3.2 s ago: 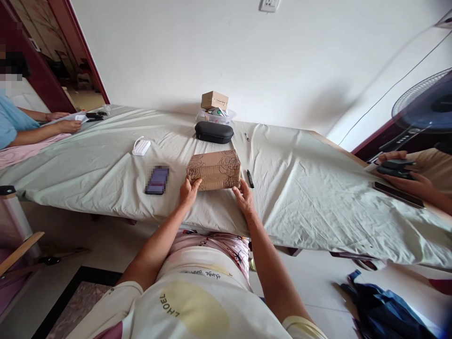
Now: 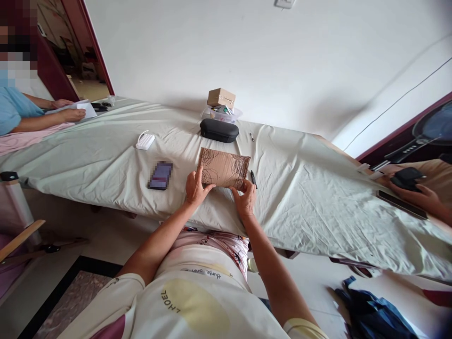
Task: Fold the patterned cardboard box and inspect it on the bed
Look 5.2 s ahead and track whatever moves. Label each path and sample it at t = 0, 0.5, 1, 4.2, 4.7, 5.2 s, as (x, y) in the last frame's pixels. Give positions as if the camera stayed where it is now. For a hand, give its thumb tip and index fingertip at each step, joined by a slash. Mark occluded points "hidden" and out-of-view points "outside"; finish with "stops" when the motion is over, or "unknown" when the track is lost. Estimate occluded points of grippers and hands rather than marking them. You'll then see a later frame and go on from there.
left hand: (215, 183)/(202, 167) (201, 176)/(197, 169) (200, 181)/(199, 178) (232, 182)/(221, 189) (192, 178)/(195, 174) (205, 184)/(200, 178)
right hand: (232, 186)/(241, 181) (245, 184)/(248, 182) (236, 189)/(241, 186) stops

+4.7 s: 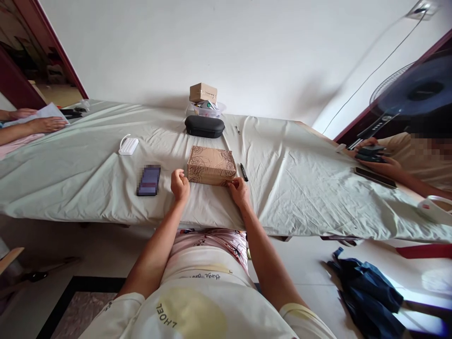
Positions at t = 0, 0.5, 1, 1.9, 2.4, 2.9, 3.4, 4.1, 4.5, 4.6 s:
left hand: (182, 179)/(184, 174) (197, 183)/(190, 177) (204, 184)/(192, 173) (193, 180)/(191, 178) (188, 180)/(189, 179) (191, 175)/(188, 168) (190, 180)/(190, 176) (188, 178)/(190, 177) (193, 175)/(186, 166) (195, 176)/(186, 166)
right hand: (229, 184)/(232, 182) (227, 185)/(231, 179) (221, 182)/(235, 174) (225, 187)/(232, 171) (227, 187)/(229, 180) (236, 179)/(241, 174) (228, 185)/(229, 182) (229, 184)/(232, 181) (232, 182)/(236, 173) (232, 182)/(238, 171)

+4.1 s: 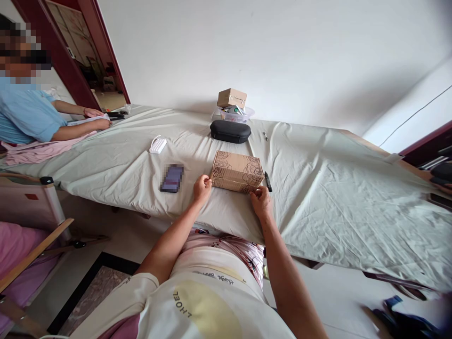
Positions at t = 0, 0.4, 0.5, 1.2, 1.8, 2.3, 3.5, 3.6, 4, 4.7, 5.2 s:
left hand: (208, 180)/(210, 180) (214, 178)/(208, 169) (216, 179)/(208, 168) (215, 189)/(211, 176) (213, 184)/(210, 177) (216, 179)/(209, 174) (211, 180)/(209, 181) (212, 178)/(210, 178) (220, 183)/(211, 171) (220, 182)/(219, 171) (218, 181)/(219, 171)
right hand: (251, 192)/(254, 189) (254, 190)/(259, 181) (254, 190)/(262, 180) (247, 194)/(253, 183) (249, 192)/(255, 182) (255, 188)/(261, 182) (252, 191)/(256, 187) (256, 189)/(262, 184) (265, 190)/(271, 183) (256, 189)/(262, 177) (222, 187)/(220, 173)

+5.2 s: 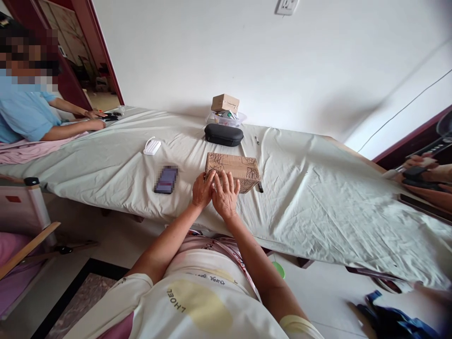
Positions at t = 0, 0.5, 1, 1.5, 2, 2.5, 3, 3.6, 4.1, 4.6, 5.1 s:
left hand: (212, 182)/(213, 172) (210, 184)/(213, 171) (208, 185)/(208, 168) (207, 182)/(204, 168) (210, 181)/(210, 173) (220, 190)/(229, 180) (203, 184)/(204, 180) (209, 188)/(206, 179) (219, 190)/(206, 178) (214, 183)/(205, 174) (206, 180)/(205, 176)
right hand: (215, 188)/(214, 174) (248, 187)/(253, 176) (241, 193)/(243, 188) (246, 191)/(250, 183) (251, 188)/(250, 183) (235, 192)/(231, 180) (247, 192)/(247, 179) unknown

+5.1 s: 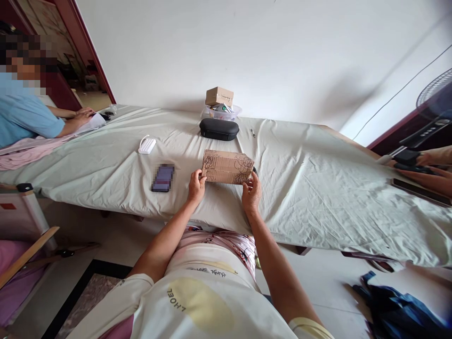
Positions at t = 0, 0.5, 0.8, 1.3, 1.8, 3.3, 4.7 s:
black pen-shaped tool: (255, 170) (255, 170) (255, 170) hidden hidden (223, 191) (258, 181)
right hand: (245, 183)/(250, 172) (245, 182)/(251, 177) (251, 180)/(250, 179) (258, 177)/(261, 174) (251, 179)/(251, 179) (220, 192)/(216, 189) (254, 182)/(255, 176)

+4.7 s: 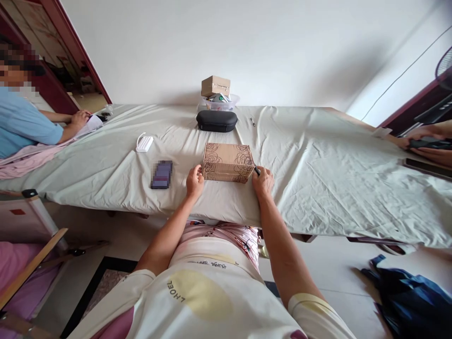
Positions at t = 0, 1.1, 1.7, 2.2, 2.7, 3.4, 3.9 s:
smartphone: (162, 174) (162, 174) (161, 174) (181, 173) (204, 171) (201, 171) (161, 169)
left hand: (198, 176)/(201, 166) (167, 180)/(152, 177) (164, 185)/(151, 178) unknown
right hand: (254, 173)/(256, 167) (259, 172)/(261, 166) (267, 172)/(270, 163) (250, 180)/(254, 173) unknown

